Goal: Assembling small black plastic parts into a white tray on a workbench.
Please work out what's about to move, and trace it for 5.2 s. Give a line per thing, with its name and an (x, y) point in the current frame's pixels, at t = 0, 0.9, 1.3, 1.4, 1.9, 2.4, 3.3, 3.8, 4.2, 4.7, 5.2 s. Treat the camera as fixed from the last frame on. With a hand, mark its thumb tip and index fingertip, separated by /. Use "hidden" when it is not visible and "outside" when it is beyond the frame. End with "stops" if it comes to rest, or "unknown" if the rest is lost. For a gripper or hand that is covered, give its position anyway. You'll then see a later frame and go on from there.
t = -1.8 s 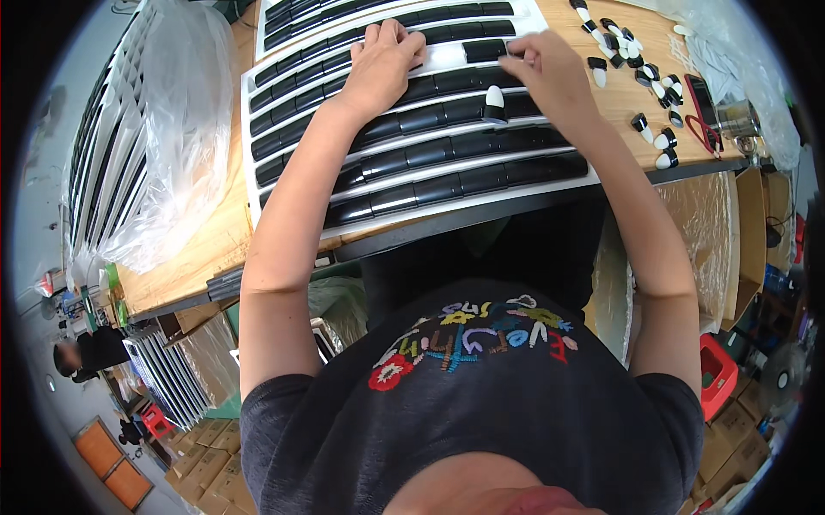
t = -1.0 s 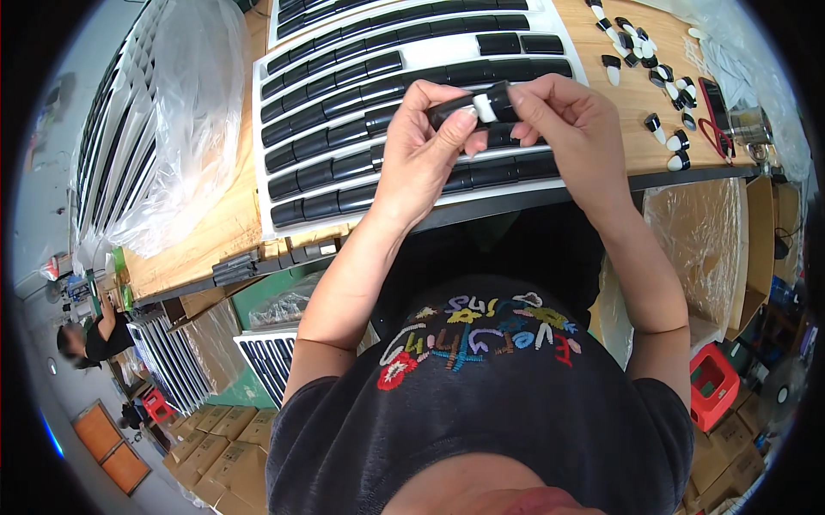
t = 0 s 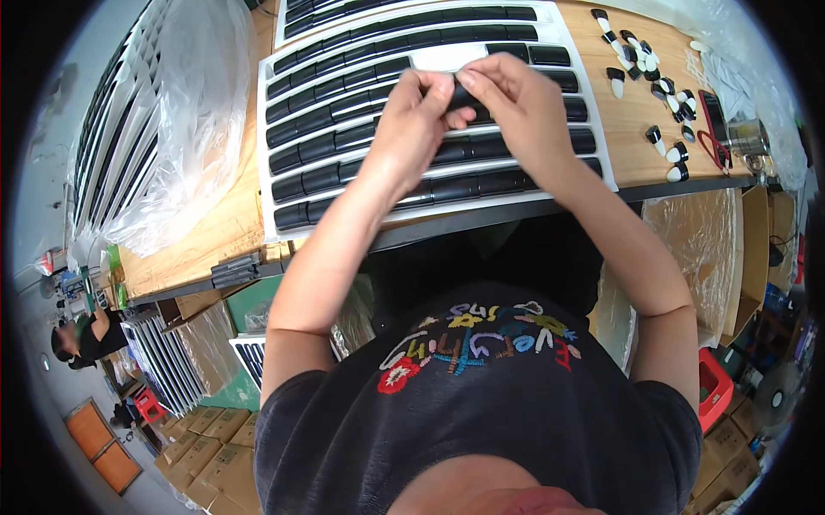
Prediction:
black plastic cap: (464, 98) (470, 55) (470, 55) (470, 55) (470, 55) (470, 55) (470, 55) hidden hidden hidden hidden
black plastic cap: (393, 67) (454, 97) (468, 129) (465, 133) (474, 150) (490, 162) (574, 52) (550, 55) stops
black plastic cap: (360, 76) (360, 76) (360, 76) (360, 76) (360, 76) (360, 76) (418, 61) (450, 55) (508, 132) (464, 98) outside
white brush head with black base: (616, 81) (576, 78) (527, 129) (522, 134) (511, 149) hidden hidden hidden hidden hidden hidden
white brush head with black base: hidden (604, 20) (604, 20) (604, 20) (604, 20) (604, 20) (604, 20) (607, 17) (553, 132) hidden hidden
left hand: (447, 75)/(448, 80) (469, 96)/(463, 85) (472, 127)/(474, 114) (472, 133)/(474, 119) (490, 152)/(484, 138) (495, 161)/(492, 150) (457, 63)/(441, 38) (450, 58)/(444, 54) (512, 123)/(513, 122) (474, 100)/(476, 99) outside
right hand: (467, 77)/(465, 79) (591, 80)/(594, 91) (543, 134)/(560, 147) (540, 135)/(558, 147) (520, 164)/(538, 173) (515, 173)/(536, 182) (587, 48)/(603, 63) (569, 33)/(582, 39) (516, 41)/(446, 89) (498, 77)/(485, 74) (577, 112)/(575, 95)

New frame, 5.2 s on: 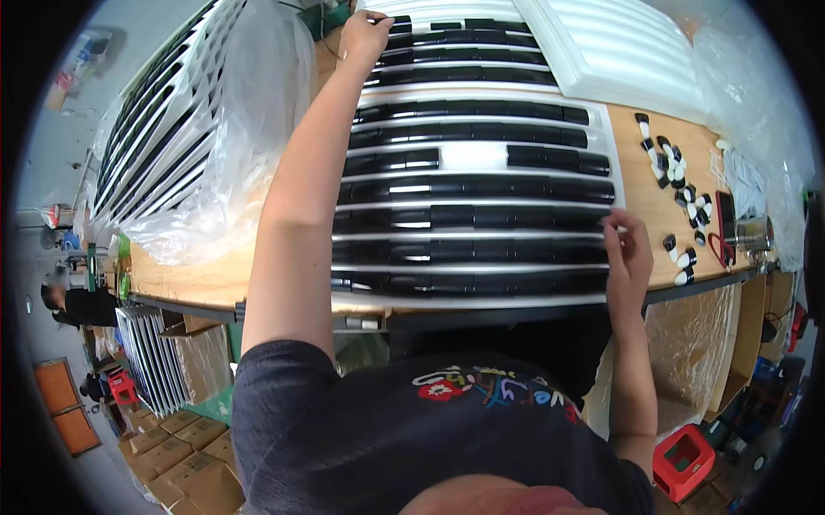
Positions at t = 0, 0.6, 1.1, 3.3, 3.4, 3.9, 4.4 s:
black plastic cap: (397, 24) (448, 28) (454, 24) hidden hidden hidden hidden
black plastic cap: (421, 158) (421, 158) (421, 158) (519, 179) (599, 218) (656, 243) (689, 257)
white brush head with black base: hidden hidden hidden (666, 239) (665, 234) (635, 268) (642, 256)
left hand: (390, 20)/(380, 19) (442, 32)/(429, 27) (436, 28)/(436, 24) (533, 198)/(519, 164) (610, 241)/(604, 200) (649, 258)/(644, 225) (627, 257)/(638, 247)
right hand: (610, 229)/(611, 212) (634, 229)/(632, 217) (628, 225)/(625, 218) (670, 245)/(678, 229) (666, 241)/(674, 232) (664, 257)/(667, 236) (695, 254)/(704, 243)

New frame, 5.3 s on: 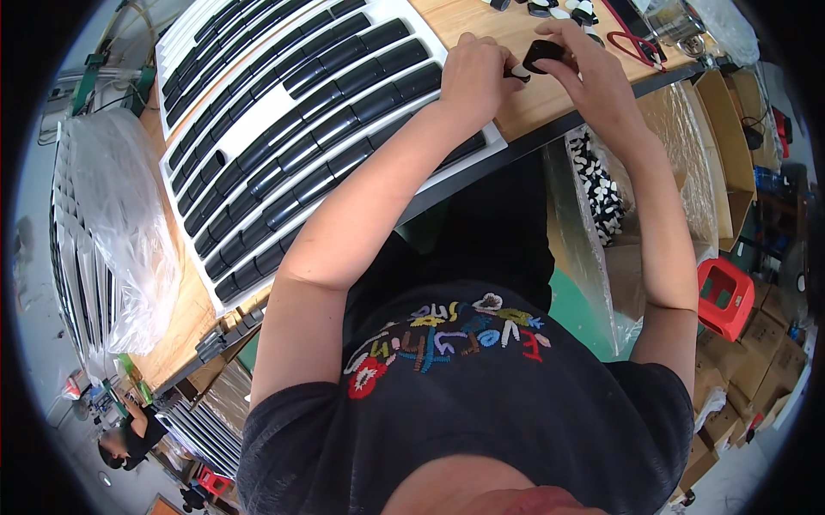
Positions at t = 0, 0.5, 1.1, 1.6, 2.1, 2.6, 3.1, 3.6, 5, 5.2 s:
black plastic cap: (544, 55) (528, 66) (523, 72) (511, 78) (246, 98) (271, 107) (271, 107) (271, 107) hidden hidden
black plastic cap: (213, 165) (213, 165) (213, 165) (213, 165) (211, 165) (210, 166) (250, 144) (295, 182) (219, 176) (234, 136)
white brush head with black base: hidden hidden hidden (583, 68) (583, 68) (583, 68) (540, 50) (359, 137) hidden hidden
left hand: (515, 82)/(508, 68) (519, 85)/(509, 69) (524, 91)/(517, 75) (517, 78)/(517, 66) (251, 101)/(239, 91) (210, 152)/(213, 145) (283, 127)/(255, 107) (333, 159)/(339, 136) (216, 154)/(212, 149) (207, 161)/(212, 149)
right hand: (545, 56)/(541, 35) (536, 70)/(532, 51) outside/(515, 15) (493, 12)/(507, 29) (597, 47)/(582, 38) (631, 55)/(634, 48) (555, 56)/(558, 56) (402, 133)/(411, 135) (245, 143)/(251, 123) (241, 116)/(253, 104)

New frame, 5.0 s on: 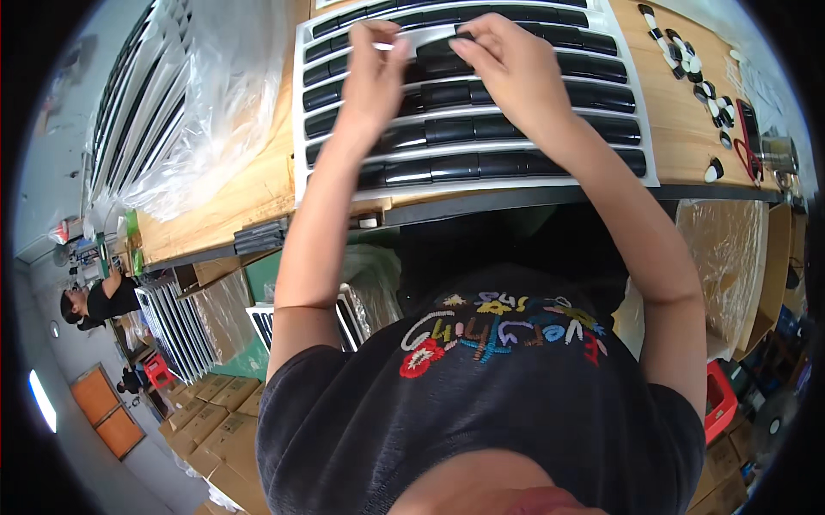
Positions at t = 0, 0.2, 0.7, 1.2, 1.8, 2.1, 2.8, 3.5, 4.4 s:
black plastic cap: (442, 54) (431, 37) (427, 40) (427, 40) (427, 40) (427, 40) (427, 40) (429, 37) (493, 75)
black plastic cap: hidden (367, 52) (389, 61) (537, 105) (553, 163) (552, 197) (534, 141) (619, 44) (598, 43)
white brush head with black base: (714, 169) (714, 169) (716, 167) (585, 110) (582, 164) (584, 210) (567, 139) hidden hidden
left hand: (405, 40)/(399, 34) (363, 48)/(375, 40) (374, 46)/(359, 32) (539, 114)/(530, 92) (559, 175)/(563, 156) (563, 212)/(566, 191) (548, 147)/(541, 133) (432, 25)/(415, 12) (485, 82)/(484, 76)
right hand: (457, 47)/(466, 35) (431, 26)/(445, 23) (714, 167)/(725, 159) (595, 115)/(601, 115) (573, 52)/(516, 98) (550, 92)/(497, 161) (576, 76)/(537, 92) (640, 50)/(638, 37) (611, 42)/(616, 52)

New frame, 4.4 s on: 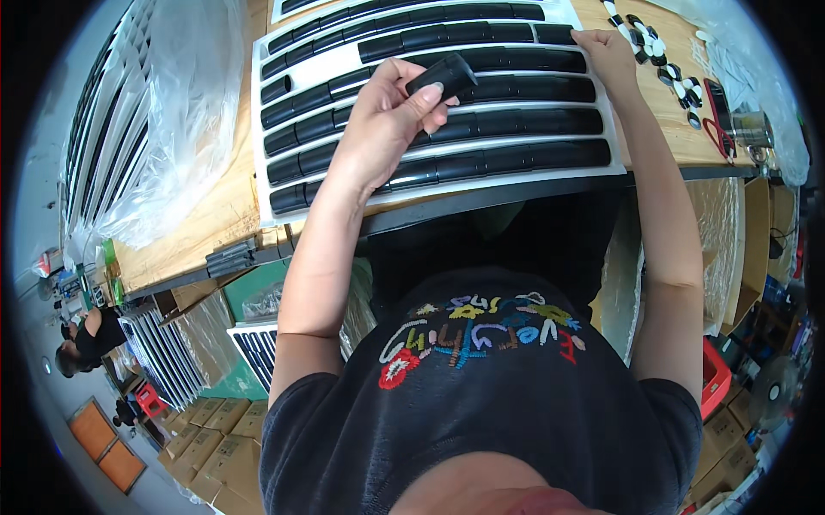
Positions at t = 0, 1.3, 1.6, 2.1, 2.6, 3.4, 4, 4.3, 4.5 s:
black plastic cap: (442, 80) (498, 116) (606, 43) (539, 31) (554, 33) hidden hidden hidden hidden
black plastic cap: (276, 89) (276, 89) (279, 86) (328, 61) (580, 105) (562, 112) (589, 154) (593, 175) (600, 174)
white brush head with black base: hidden hidden hidden hidden (658, 80) (594, 124) (601, 162) (608, 183) (610, 183)
left hand: (436, 86)/(435, 80) (479, 106)/(481, 104) (269, 88)/(285, 76) (331, 64)/(321, 44) (562, 116)/(568, 92) (555, 118)/(562, 103) (578, 159)/(578, 146) (585, 179)/(583, 170) (589, 182)/(583, 167)
right hand: (570, 33)/(575, 42) (526, 102)/(519, 86) (617, 38)/(620, 38) (548, 29)/(557, 34) (662, 82)/(663, 71) (604, 130)/(604, 118) (616, 39)/(543, 81) (629, 70)/(543, 101) (649, 71)/(558, 92)

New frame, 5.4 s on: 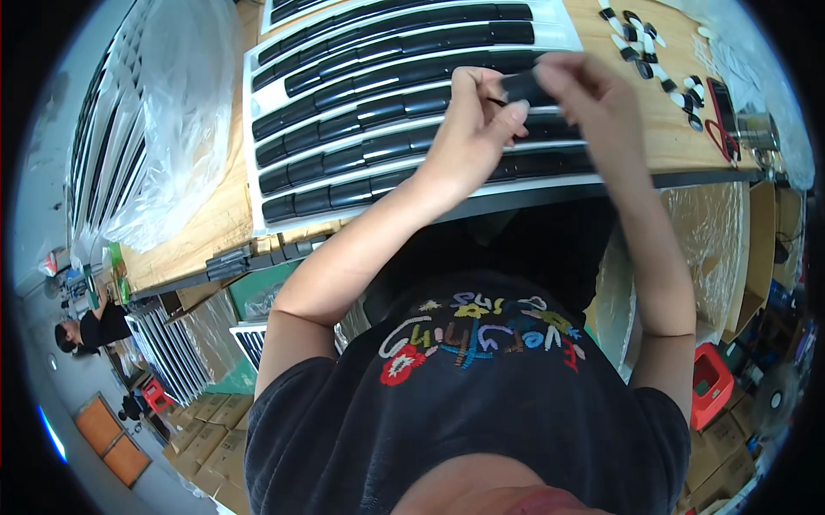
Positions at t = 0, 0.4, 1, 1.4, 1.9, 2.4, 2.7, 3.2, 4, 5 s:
black plastic cap: (526, 88) (555, 34) (512, 34) (512, 34) (512, 34) (512, 34) (512, 34) (512, 34) hidden hidden
black plastic cap: (514, 12) (514, 12) (514, 12) (520, 6) (535, 66) (543, 125) (554, 163) (526, 108) hidden hidden
black plastic cap: hidden hidden hidden hidden hidden hidden hidden (482, 13) (476, 9) (541, 130)
white brush head with black base: hidden hidden (622, 42) (623, 48) (592, 74) (582, 128) (587, 169) hidden hidden hidden
left hand: (521, 109)/(509, 86) (524, 155)/(525, 117) (514, 3)/outside (520, 10)/outside (561, 81)/(553, 55) (552, 120)/(563, 116) (566, 159)/(576, 152) (533, 102)/(538, 105) (472, 2)/outside (542, 131)/(545, 116)
right hand: (545, 72)/(544, 60) (567, 27)/(572, 26) (620, 41)/(623, 31) (624, 55)/(629, 42) (619, 88)/(614, 67) (607, 92)/(579, 78) (615, 55)/(521, 86) (561, 87)/(543, 84) (561, 27)/(566, 26) (586, 114)/(570, 106)

